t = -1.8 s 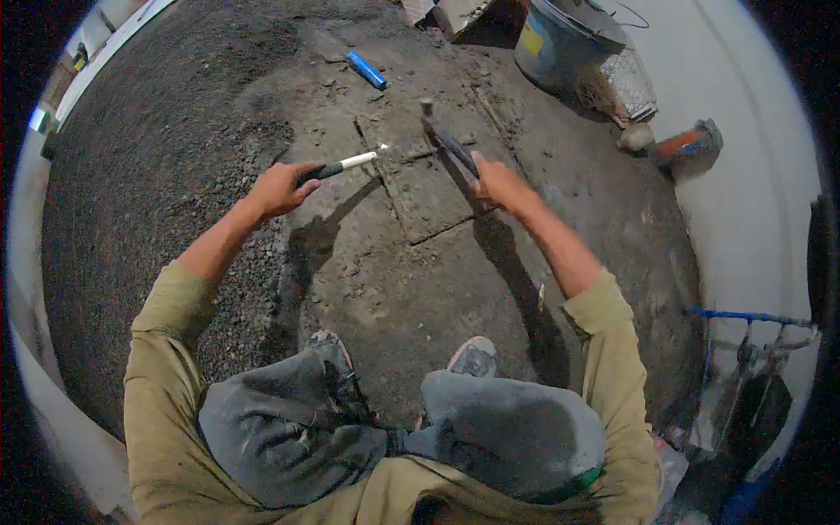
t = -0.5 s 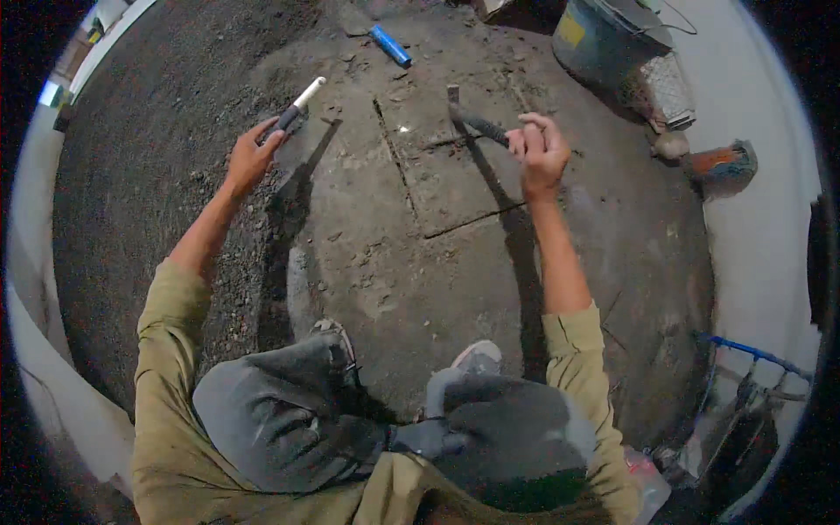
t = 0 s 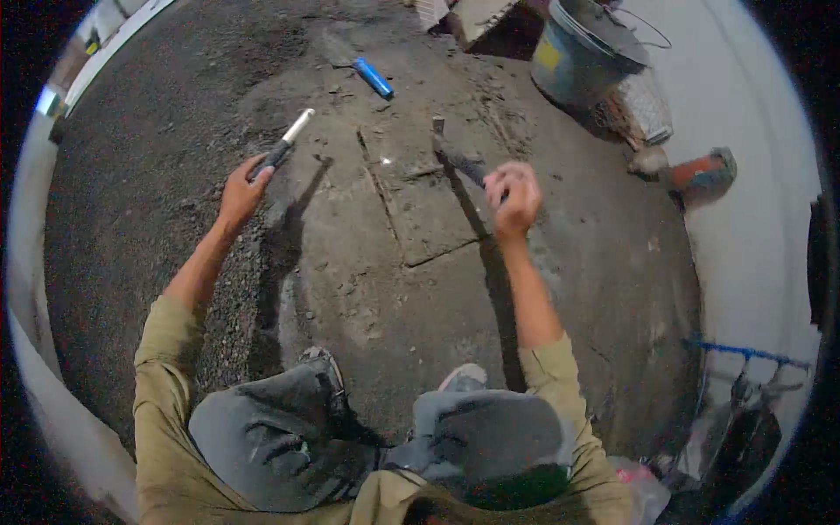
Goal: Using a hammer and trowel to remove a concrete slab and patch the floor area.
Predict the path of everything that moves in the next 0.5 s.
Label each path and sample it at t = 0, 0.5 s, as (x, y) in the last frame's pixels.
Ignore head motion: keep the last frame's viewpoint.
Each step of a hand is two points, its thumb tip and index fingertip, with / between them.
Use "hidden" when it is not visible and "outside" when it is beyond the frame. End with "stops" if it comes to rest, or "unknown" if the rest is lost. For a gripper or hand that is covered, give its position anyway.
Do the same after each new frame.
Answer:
black and white pen-shaped tool: (282, 146) (317, 124)
left hand: (273, 163)/(270, 148) (303, 154)/(301, 137)
right hand: (511, 170)/(502, 165) (504, 121)/(493, 117)

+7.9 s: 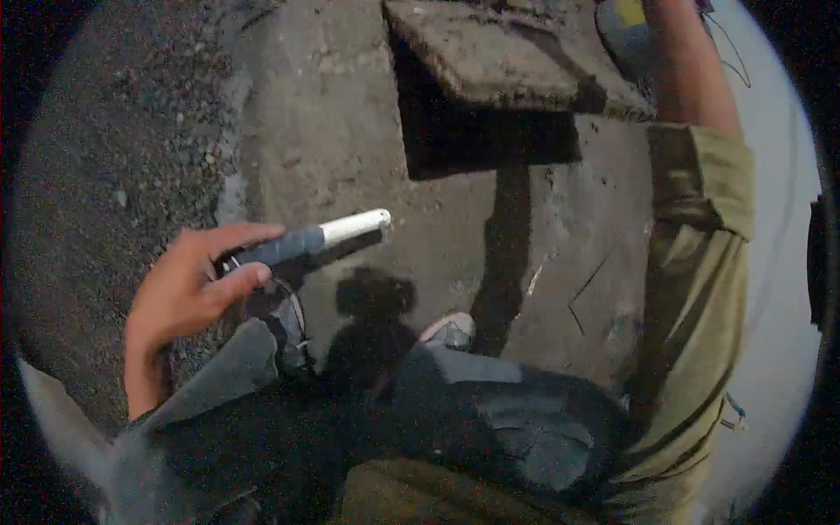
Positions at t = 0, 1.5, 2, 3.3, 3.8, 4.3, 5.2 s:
claw hammer with black handle: hidden (558, 86) (549, 81) (556, 90) (547, 68) (569, 81) (552, 51)
black and white pen-shaped tool: (310, 240) (271, 296) (240, 259) (237, 21) (164, 38) (140, 77) (140, 77)
square concrete slab with handle: (505, 55) (476, 121) (485, 105) (482, 94) stops
left hand: (257, 273)/(269, 234) (237, 336)/(237, 283) (199, 300)/(203, 246) (194, 53)/(202, 24) (141, 99)/(155, 55) outside (605, 57)/(590, 42)

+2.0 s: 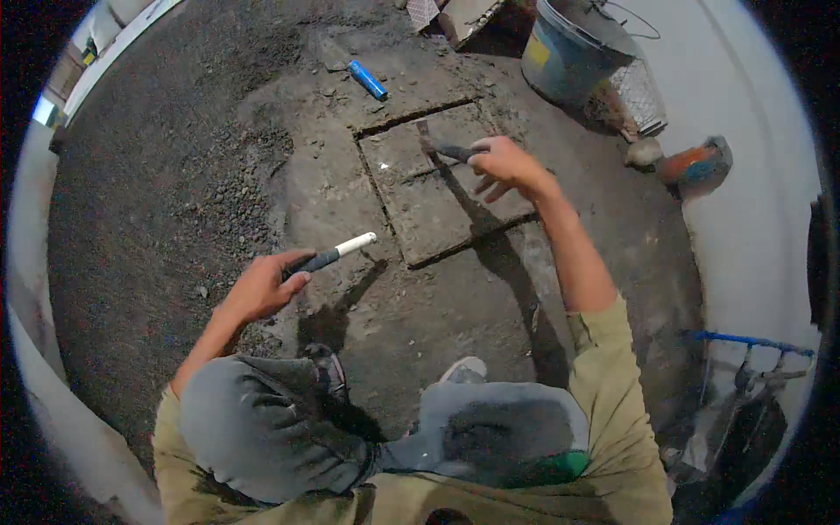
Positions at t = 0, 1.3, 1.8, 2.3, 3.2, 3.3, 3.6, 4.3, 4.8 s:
claw hammer with black handle: (451, 151) (462, 153) (455, 145) (466, 145) (464, 133) (475, 141) (418, 139) (431, 121) (443, 130)
black and white pen-shaped tool: (328, 256) (302, 159) (254, 167) (241, 189) (241, 189) (241, 189) (241, 189) (241, 189) hidden
left hand: (306, 275)/(310, 251) (283, 176)/(282, 160) (244, 203)/(250, 177) (303, 138)/(308, 132) (498, 118)/(491, 113) (494, 120)/(486, 110) (434, 116)/(416, 114) (449, 121)/(439, 126) (448, 100)/(446, 107)
right hand: (475, 162)/(470, 160) (474, 164)/(479, 169) (484, 147)/(485, 147) (461, 139)/(459, 145) (489, 71)/(500, 70) (483, 75)/(496, 73) (524, 89)/(533, 88) (468, 124)/(475, 127) (440, 143)/(449, 142)

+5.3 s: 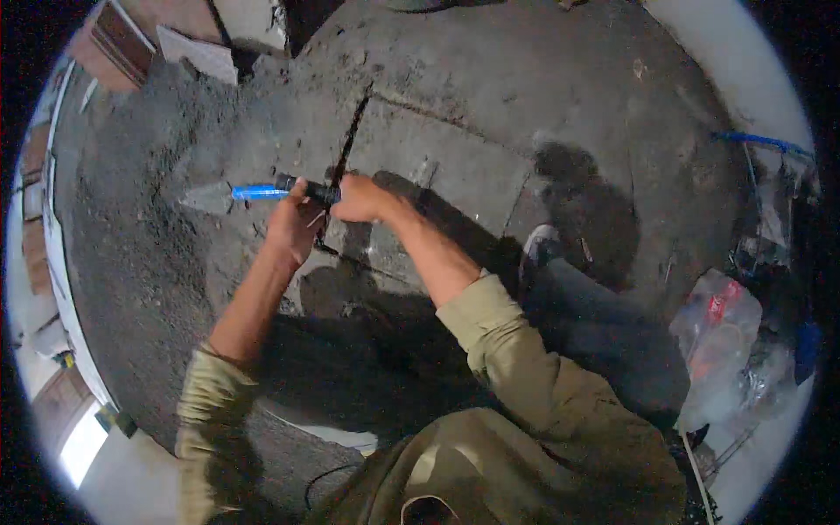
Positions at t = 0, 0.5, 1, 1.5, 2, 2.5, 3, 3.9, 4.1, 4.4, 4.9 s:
claw hammer with black handle: (323, 194) (328, 203) (338, 190) (321, 200) (341, 200) (343, 206) (336, 215) (329, 211) (339, 201) (316, 191) (355, 175)
left hand: (304, 185)/(316, 192) (299, 163)/(303, 173) (317, 152)/(317, 168) (295, 156)/(299, 174) (293, 159)/(293, 172) (296, 160)/(295, 176) (295, 168)/(296, 183) (294, 167)/(291, 181) (300, 162)/(303, 166) (211, 167)/(226, 153) (178, 394)/(169, 379)
right hand: (332, 219)/(347, 207) (337, 220)/(345, 201) (341, 210)/(354, 195) (335, 208)/(343, 203) (349, 226)/(363, 213) (352, 226)/(364, 209) (346, 226)/(361, 210) (352, 224)/(363, 216) (360, 217)/(371, 206) (340, 207)/(354, 197) (324, 176)/(340, 182)

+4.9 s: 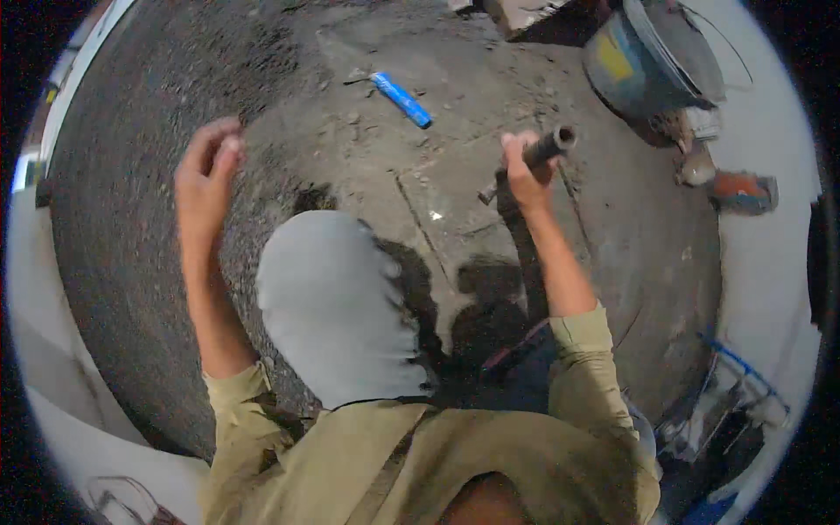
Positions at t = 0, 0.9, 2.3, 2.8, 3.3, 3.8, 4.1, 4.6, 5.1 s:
claw hammer with black handle: (529, 159) (561, 196) (653, 507) outside (722, 462) hidden hidden hidden hidden
black and white pen-shaped tool: hidden (299, 120) hidden hidden hidden outside outside outside outside
trowel with blue handle: (385, 84) (385, 84) hidden (66, 427) outside outside outside outside outside
left hand: (228, 144)/(228, 125) (330, 122)/(322, 113) unknown
right hand: (511, 139)/(514, 152) (576, 236)/(570, 214) outside outside (706, 487)/(705, 489) unknown

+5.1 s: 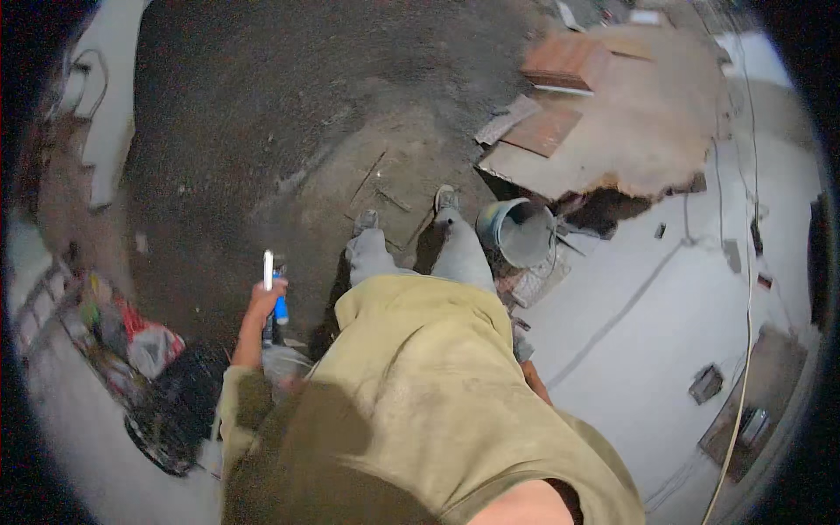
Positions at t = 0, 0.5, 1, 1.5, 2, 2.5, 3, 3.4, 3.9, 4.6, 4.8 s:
claw hammer with black handle: (547, 305) (572, 249) (580, 217) (586, 183) (531, 205) (451, 219) (396, 206) (394, 218) (405, 204) (415, 196) (421, 193)
black and white pen-shaped tool: (268, 286) (365, 369) (345, 380) (398, 376) (373, 366) (375, 278) (369, 281) (372, 284) (374, 281) stops
trowel with blue handle: (280, 291) (371, 361) (357, 379) (364, 367) (373, 352) (368, 264) (358, 272) (362, 276) (362, 273) (363, 275) (368, 270)
square concrete slab with handle: (391, 197) (391, 197) (391, 197) (391, 197) (391, 197) (391, 197) (391, 197) (391, 197) (399, 205) (406, 196) (412, 191)
left hand: (280, 290)/(283, 288) (376, 369)/(371, 371) (358, 379)/(357, 374) (409, 372)/(407, 371) (384, 353)/(377, 351) (376, 263)/(375, 266) (366, 270)/(365, 268) (370, 273)/(370, 273) (372, 268)/(377, 270) stops
right hand: (510, 362)/(510, 369) (570, 265)/(573, 272) (553, 277)/(562, 281) (588, 201)/(593, 207) (544, 222)/(545, 218) (471, 226)/(472, 218) (394, 211)/(398, 219) (389, 226)/(391, 231) (408, 213)/(413, 210) (422, 200)/(427, 196) (428, 197)/(432, 194)

